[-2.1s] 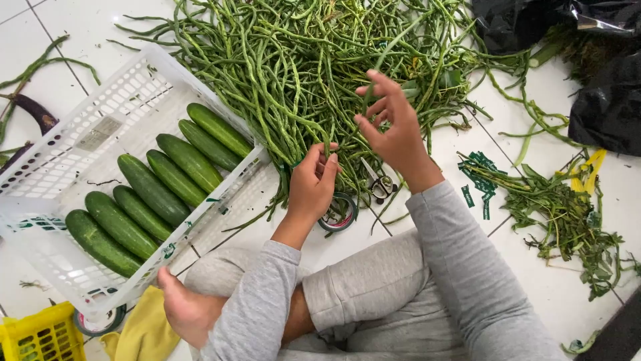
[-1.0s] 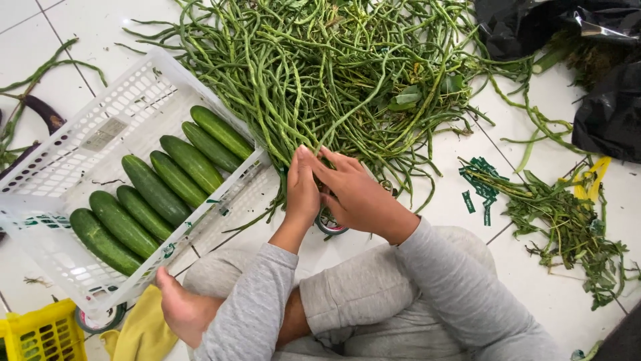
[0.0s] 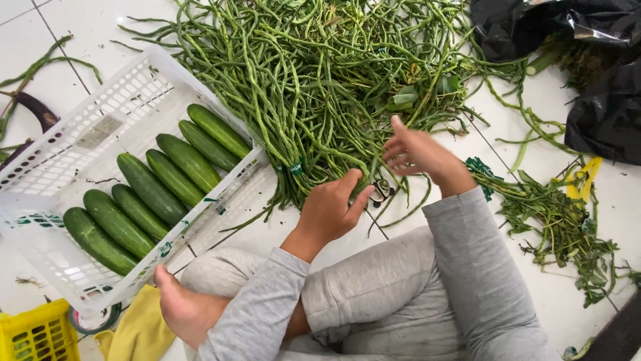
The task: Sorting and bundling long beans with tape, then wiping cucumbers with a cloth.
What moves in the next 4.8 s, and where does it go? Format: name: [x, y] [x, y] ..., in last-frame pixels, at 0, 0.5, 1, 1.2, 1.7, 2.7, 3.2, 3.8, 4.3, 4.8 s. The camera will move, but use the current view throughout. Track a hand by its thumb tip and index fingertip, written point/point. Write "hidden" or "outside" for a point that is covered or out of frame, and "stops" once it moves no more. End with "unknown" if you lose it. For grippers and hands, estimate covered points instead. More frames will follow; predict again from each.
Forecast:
bunch of long green beans: [376, 165] [397, 153] [370, 134] [311, 133] [307, 130] [316, 139] [388, 151] [358, 130] [308, 128] [307, 128]
left hand: [371, 191]/[361, 181] [377, 196]/[371, 185] [357, 196]/[357, 191] [340, 175]/[347, 177] [334, 165]/[343, 170] [334, 166]/[339, 170] [364, 195]/[359, 192] [368, 188]/[357, 182] [323, 158]/[328, 165] [323, 158]/[329, 162]
right hand: [394, 118]/[385, 147] [445, 71]/[417, 72] [396, 88]/[381, 61] [370, 122]/[372, 125] [368, 153]/[368, 150] [337, 127]/[334, 154] [440, 76]/[415, 67] [382, 97]/[366, 64] [363, 151]/[368, 148] [365, 148]/[365, 148]

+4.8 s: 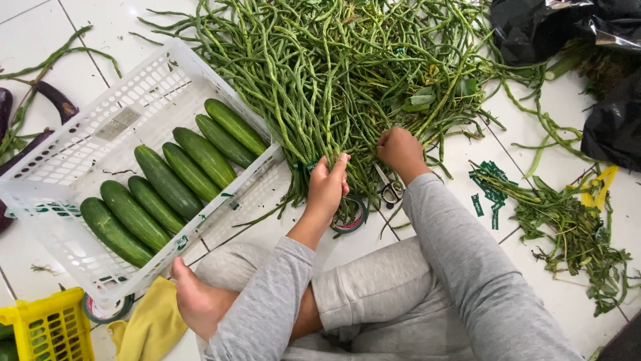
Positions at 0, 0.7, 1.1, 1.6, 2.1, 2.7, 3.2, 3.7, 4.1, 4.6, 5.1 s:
bunch of long green beans: [327, 125] [327, 125] [327, 128] [324, 127] [317, 132] [317, 140] [328, 150] [341, 157] [341, 150] [340, 148] [345, 151]
green printed tape roll: [349, 215] [349, 215] [349, 215] [349, 215] [338, 219] [351, 213] [340, 225] [350, 205] [351, 193] [353, 199] [353, 201]
left hand: [343, 156]/[348, 161] [328, 146]/[343, 158] [342, 151]/[347, 158] [334, 148]/[336, 152] [324, 168]/[311, 152] [316, 170]/[307, 154] [326, 177]/[319, 156] [350, 181]/[339, 164] [345, 174]/[336, 157] [351, 178]/[354, 164] [345, 175]/[348, 173]
right hand: [382, 148]/[381, 148] [350, 159]/[347, 144] [348, 227]/[338, 212] [365, 205]/[367, 203] [338, 221]/[357, 229] [357, 219]/[371, 225] [363, 224]/[350, 210] [367, 189]/[366, 191] [361, 182]/[371, 170] [365, 180]/[361, 174] [369, 179]/[363, 174]

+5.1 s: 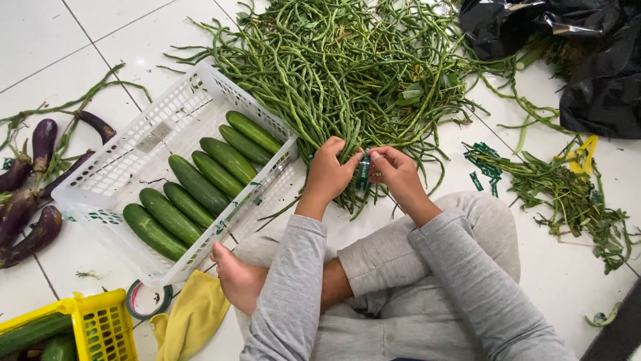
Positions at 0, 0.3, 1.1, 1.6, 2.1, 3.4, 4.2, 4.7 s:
bunch of long green beans: [351, 130] [351, 131] [345, 131] [345, 126] [346, 129] [358, 129] [355, 124] [352, 117]
green printed tape roll: [365, 168] [361, 173] [363, 151] [360, 160] [364, 154] [362, 158] [360, 158] [353, 145]
left hand: [353, 152]/[355, 151] [355, 149]/[355, 149] [352, 147]/[339, 141] [350, 140]/[339, 137] [347, 143]/[340, 132] [351, 143]/[349, 144] [350, 139]/[346, 137] [344, 131]/[344, 126]
right hand: [375, 155]/[368, 152] [361, 168]/[365, 153] [370, 148]/[365, 147] [359, 157]/[356, 157] [365, 147]/[359, 148] [357, 154]/[349, 155] [359, 154]/[347, 151] [351, 153]/[344, 149]

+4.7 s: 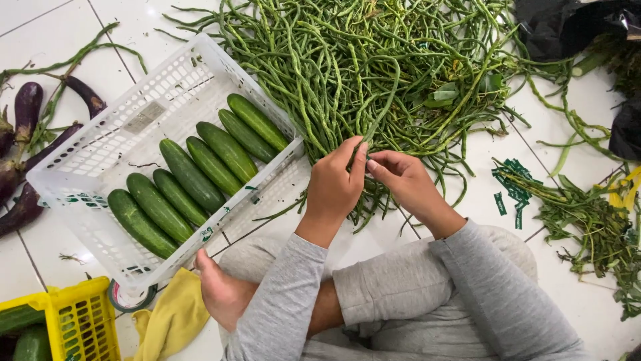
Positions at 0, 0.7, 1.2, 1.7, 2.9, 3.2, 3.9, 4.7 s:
bunch of long green beans: [373, 127] [389, 124] [393, 167] [391, 149] [388, 161] [371, 149] [381, 119] [366, 123]
green printed tape roll: [369, 168] [349, 130] [375, 157] [389, 146] [410, 132] [399, 140] [385, 158] [372, 166]
left hand: [361, 145]/[363, 136] [375, 151]/[379, 128] [390, 188]/[398, 185] [398, 180]/[403, 177] [388, 167]/[386, 160] [375, 156]/[372, 146] [356, 150]/[369, 142] [357, 147]/[354, 146]
right hand: [367, 166]/[359, 159] [376, 154]/[382, 155] [387, 153]/[405, 119] [395, 148]/[399, 137] [423, 135]/[427, 124] [406, 156]/[416, 136] [395, 185]/[394, 159] [372, 171]/[363, 162]

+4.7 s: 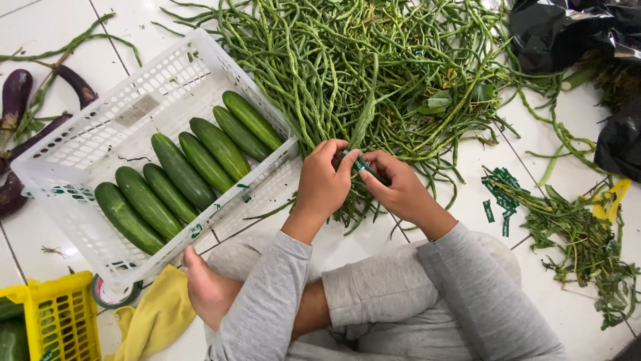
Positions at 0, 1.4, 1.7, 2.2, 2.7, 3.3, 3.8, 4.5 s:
bunch of long green beans: [363, 125] [363, 141] [364, 142] [365, 138] [365, 139] [366, 138] [366, 141] [368, 134]
left hand: [353, 148]/[350, 148] [356, 155]/[347, 152] [350, 158]/[345, 151] [349, 146]/[349, 144] [351, 160]/[344, 153] [350, 155]/[347, 150] [356, 166]/[348, 161] [353, 150]/[353, 140]

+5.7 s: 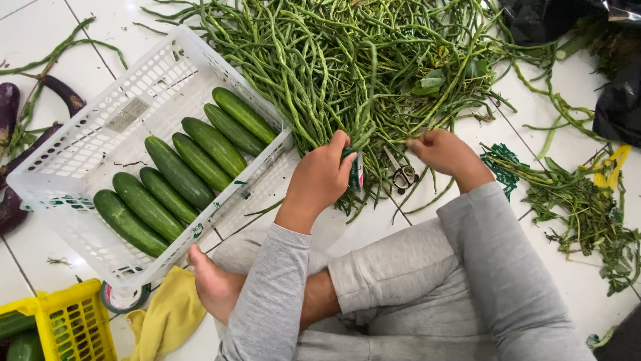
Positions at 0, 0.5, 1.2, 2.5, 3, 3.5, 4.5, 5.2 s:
bunch of long green beans: [363, 128] [375, 143] [360, 138] [387, 146] [387, 159] [391, 166] [379, 145] [368, 126]
green printed tape roll: [357, 171] [362, 184] [346, 177] [354, 180] [358, 199] [359, 204] [348, 194] [346, 180]
small black-handled scissors: [400, 172] [399, 178] [444, 161] [414, 183] [405, 184] [403, 183] [402, 163] hidden
left hand: [353, 152]/[347, 148] [363, 158]/[358, 149] [349, 156]/[347, 145] [358, 159]/[368, 148] [366, 164]/[373, 157] [372, 173]/[378, 166] [357, 157]/[365, 152] [350, 143]/[355, 135]
right hand: [410, 146]/[420, 155] [400, 171]/[411, 170] [450, 165]/[444, 160] [406, 194]/[406, 178] [414, 193]/[407, 181] [410, 189]/[405, 182] [416, 172]/[407, 158] [373, 176]/[376, 159]

